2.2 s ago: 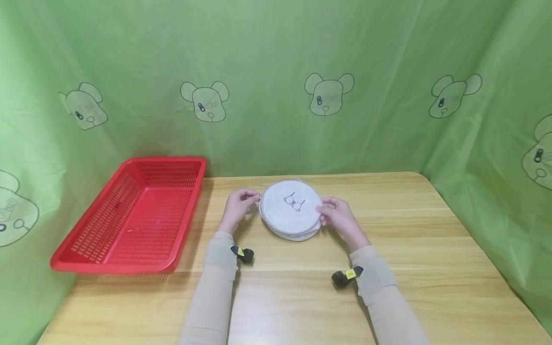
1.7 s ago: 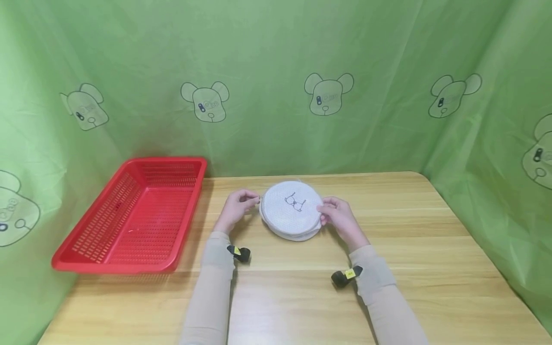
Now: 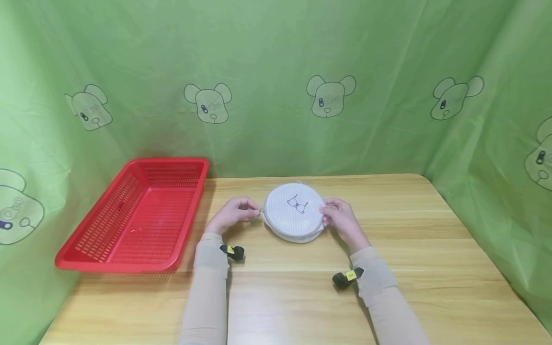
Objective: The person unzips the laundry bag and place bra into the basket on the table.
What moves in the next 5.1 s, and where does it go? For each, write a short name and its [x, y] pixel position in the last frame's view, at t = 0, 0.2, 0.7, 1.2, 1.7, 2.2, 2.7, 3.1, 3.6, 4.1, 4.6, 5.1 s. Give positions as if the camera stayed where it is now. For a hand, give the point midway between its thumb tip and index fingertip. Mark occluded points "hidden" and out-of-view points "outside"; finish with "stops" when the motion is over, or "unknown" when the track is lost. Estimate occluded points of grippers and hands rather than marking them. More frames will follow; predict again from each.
left hand: [273, 212] [274, 213] [274, 218] [274, 217] [272, 212] [272, 204] [271, 198] [274, 198] [275, 199] stops
right hand: [333, 206] [333, 207] [334, 207] [333, 207] [335, 200] [331, 195] [329, 197] [329, 199] [329, 202] stops

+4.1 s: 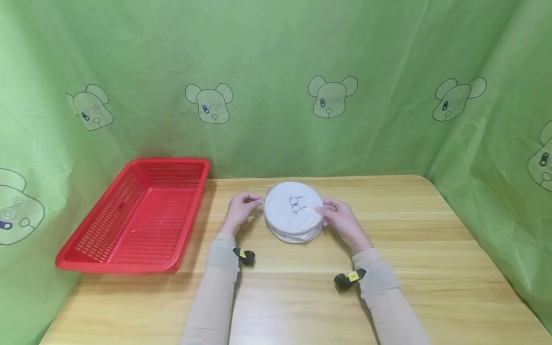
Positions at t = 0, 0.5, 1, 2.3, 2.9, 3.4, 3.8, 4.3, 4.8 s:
left hand: [275, 200] [275, 201] [275, 204] [274, 210] [274, 213] [276, 216] [277, 219] [277, 217] [275, 212]

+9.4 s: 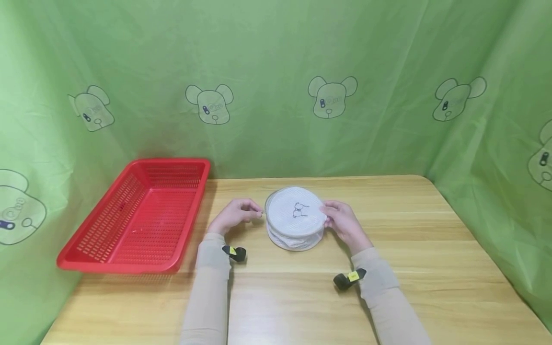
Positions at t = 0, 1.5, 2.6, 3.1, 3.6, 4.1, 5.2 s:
left hand: [275, 213] [278, 221] [276, 212] [276, 206] [276, 202] stops

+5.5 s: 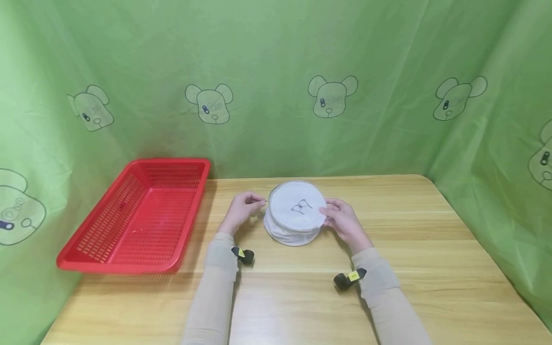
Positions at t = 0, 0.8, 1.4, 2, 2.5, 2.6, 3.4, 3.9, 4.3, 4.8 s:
left hand: [278, 202] [280, 204] [281, 209] [282, 211] [283, 214] [283, 213] [280, 207] [278, 202] stops

